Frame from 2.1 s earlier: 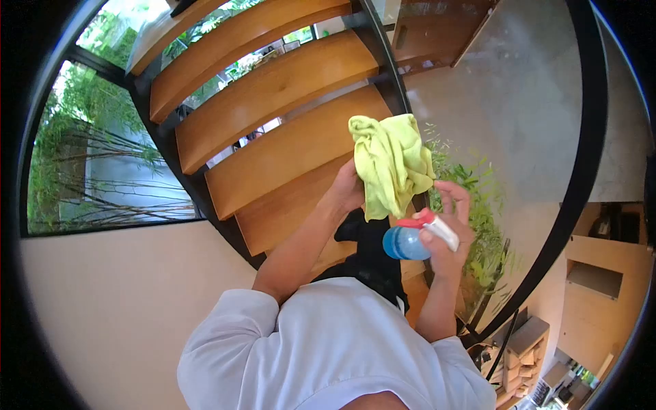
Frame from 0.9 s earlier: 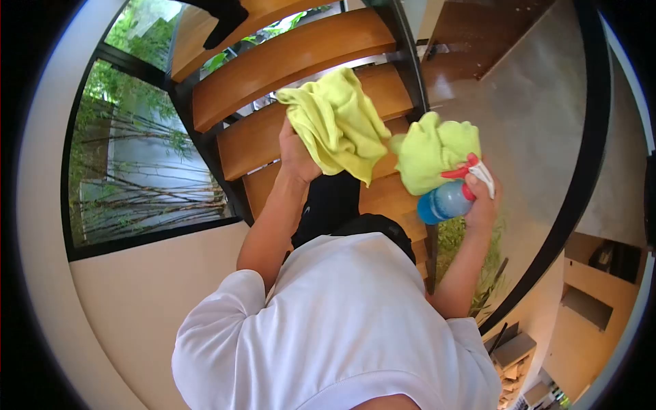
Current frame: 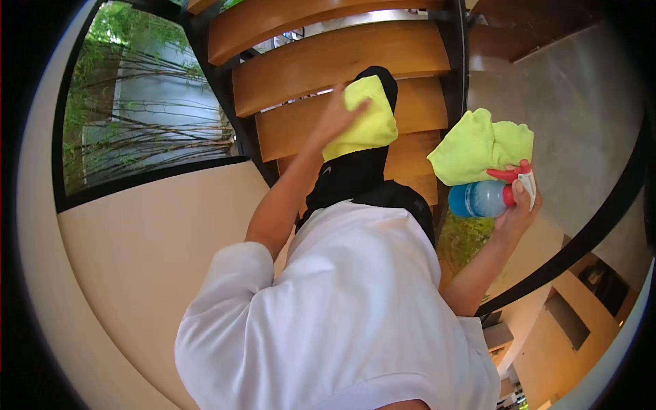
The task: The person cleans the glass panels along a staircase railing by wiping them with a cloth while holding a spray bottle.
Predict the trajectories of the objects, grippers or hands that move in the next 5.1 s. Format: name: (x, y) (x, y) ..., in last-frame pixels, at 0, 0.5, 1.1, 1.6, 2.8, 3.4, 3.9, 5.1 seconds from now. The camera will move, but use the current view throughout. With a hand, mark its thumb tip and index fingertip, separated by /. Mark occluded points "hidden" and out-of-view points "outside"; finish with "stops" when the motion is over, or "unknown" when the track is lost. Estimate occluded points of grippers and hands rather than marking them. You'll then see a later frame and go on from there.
blue spray bottle with red and white trigger: (486, 199) (487, 196) (502, 186) (521, 105) (440, 11) outside outside outside
yellow-green microfiber cloth: (367, 120) (375, 111) (415, 164) (473, 63) (458, 7) outside outside outside
yellow-green microfiber cloth: (479, 148) (482, 141) (493, 123) (540, 57) (471, 42) hidden hidden hidden
left hand: (366, 100)/(349, 85) (367, 88)/(354, 90) (480, 148)/(479, 96) (491, 142)/(497, 81) (436, 21)/(451, 9) outside outside outside
right hand: (516, 181)/(520, 157) (517, 182)/(513, 160) (512, 166)/(505, 142) (560, 79)/(554, 70) (483, 52)/(487, 54) unknown

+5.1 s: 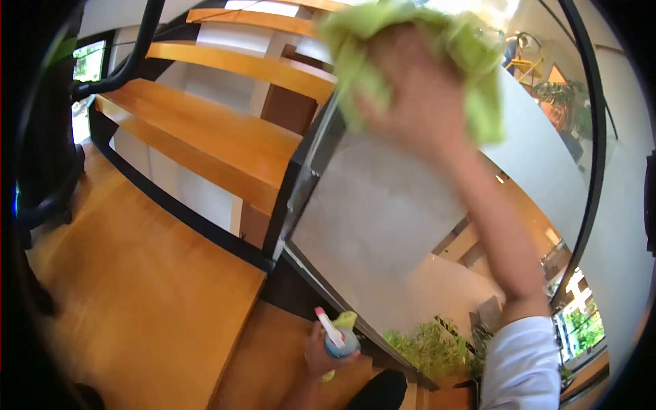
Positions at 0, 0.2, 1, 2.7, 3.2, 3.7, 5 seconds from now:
blue spray bottle with red and white trigger: (340, 341) (324, 339) (320, 337) (305, 333) (325, 338) (326, 337) (350, 343)
yellow-green microfiber cloth: (345, 321) (324, 317) (319, 313) (308, 309) (326, 315) (332, 316) (360, 322)
yellow-green microfiber cloth: (415, 56) (330, 244) hidden (393, 286) (533, 214) hidden hidden
left hand: (357, 352)/(331, 324) (341, 349)/(309, 322) (340, 344)/(317, 324) (323, 334)/(290, 318) (344, 342)/(312, 322) (348, 340)/(312, 320) (367, 352)/(346, 322)
right hand: (364, 85)/(370, 45) (316, 269)/(312, 245) (463, 34)/(480, 14) (378, 294)/(391, 276) (505, 203)/(523, 185) (471, 245)/(499, 225) (477, 234)/(501, 212)

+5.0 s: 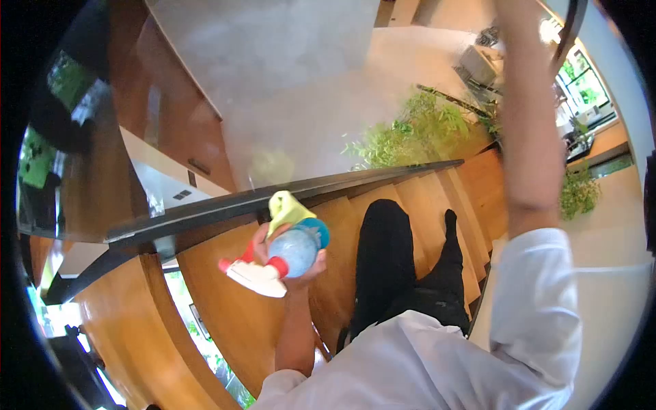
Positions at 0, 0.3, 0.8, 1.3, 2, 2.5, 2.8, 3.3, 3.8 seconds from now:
blue spray bottle with red and white trigger: (293, 252) (277, 256) (286, 250) (286, 245) (276, 256) (282, 256) (286, 256) (341, 275) (343, 269)
yellow-green microfiber cloth: (286, 210) (274, 215) (276, 214) (272, 214) (263, 221) (276, 217) (283, 214) (344, 232) (351, 231)
yellow-green microfiber cloth: hidden (353, 172) outside hidden (462, 33) (377, 150) (356, 179) hidden hidden
left hand: (324, 249)/(270, 225) (308, 250)/(250, 234) (317, 248)/(263, 231) (317, 242)/(240, 235) (306, 246)/(249, 239) unknown

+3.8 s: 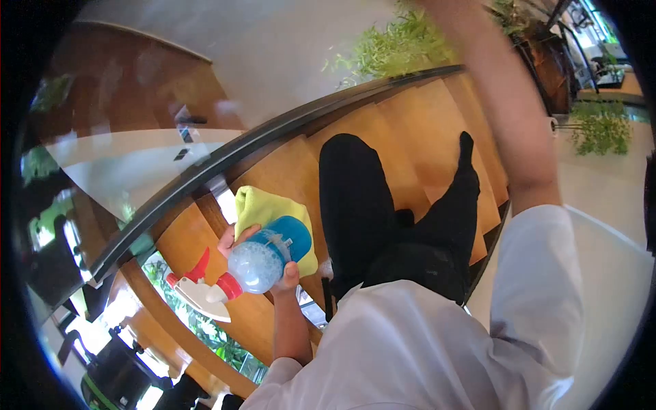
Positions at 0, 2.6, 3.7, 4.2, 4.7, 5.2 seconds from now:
blue spray bottle with red and white trigger: (258, 263) (315, 194) hidden (436, 101) (504, 93) (476, 81)
yellow-green microfiber cloth: (266, 210) (321, 152) hidden (432, 71) (477, 55) (460, 59)
left hand: (298, 265)/(254, 228) (349, 197)/(307, 172) unknown
right hand: outside (357, 58)/(361, 27) unknown

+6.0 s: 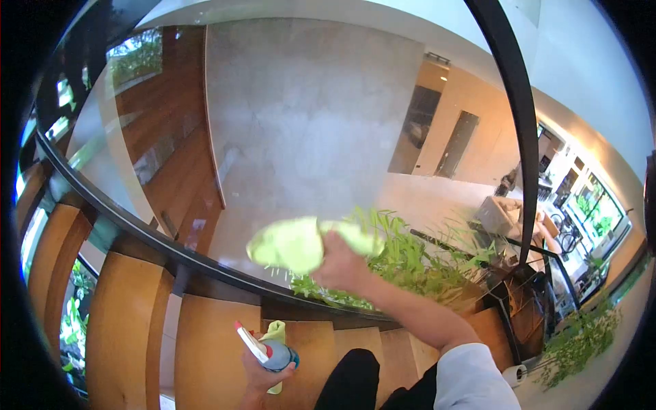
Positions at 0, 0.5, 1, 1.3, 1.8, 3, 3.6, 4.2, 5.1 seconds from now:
yellow-green microfiber cloth: (275, 332) (267, 334) (268, 333) (268, 335) (282, 327) hidden (286, 322) stops
yellow-green microfiber cloth: (308, 244) (331, 212) (398, 203) (291, 298) (482, 132) hidden (331, 316) (484, 217) (418, 265)
right hand: (307, 262)/(301, 240) (337, 225)/(337, 202) (366, 193)/(387, 172) (298, 306)/(289, 292) (473, 102)/(473, 90) unknown

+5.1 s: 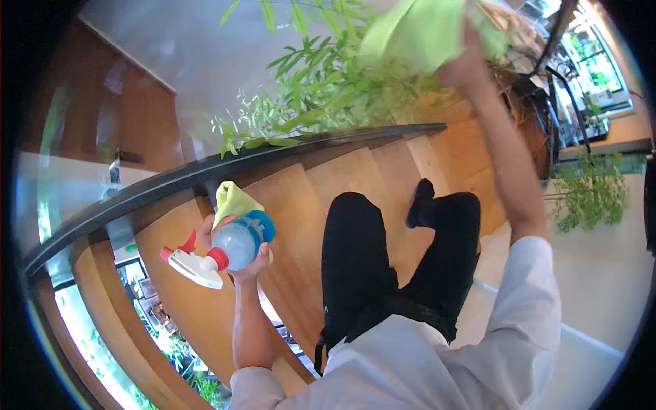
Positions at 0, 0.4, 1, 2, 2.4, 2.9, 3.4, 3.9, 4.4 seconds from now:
blue spray bottle with red and white trigger: (237, 245) (238, 245) (238, 245) (239, 243) (238, 243) (237, 243) (238, 243) (244, 243) (228, 255)
yellow-green microfiber cloth: (234, 202) (235, 203) (237, 200) (238, 199) (233, 201) (234, 205) (234, 203) (228, 210) (214, 229)
yellow-green microfiber cloth: (425, 34) (381, 92) (343, 146) (327, 145) (393, 90) hidden (368, 131) (445, 176) (430, 209)
left hand: (269, 244)/(218, 218) (270, 245)/(221, 218) (271, 243)/(221, 220) (272, 239)/(223, 217) (269, 241)/(216, 221) (268, 241)/(212, 224) (268, 239)/(212, 223) (269, 249)/(226, 229) (256, 263)/(221, 240)
right hand: (416, 58)/(418, 31) outside (355, 152)/(339, 143) (332, 146)/(323, 128) (395, 95)/(382, 76) unknown

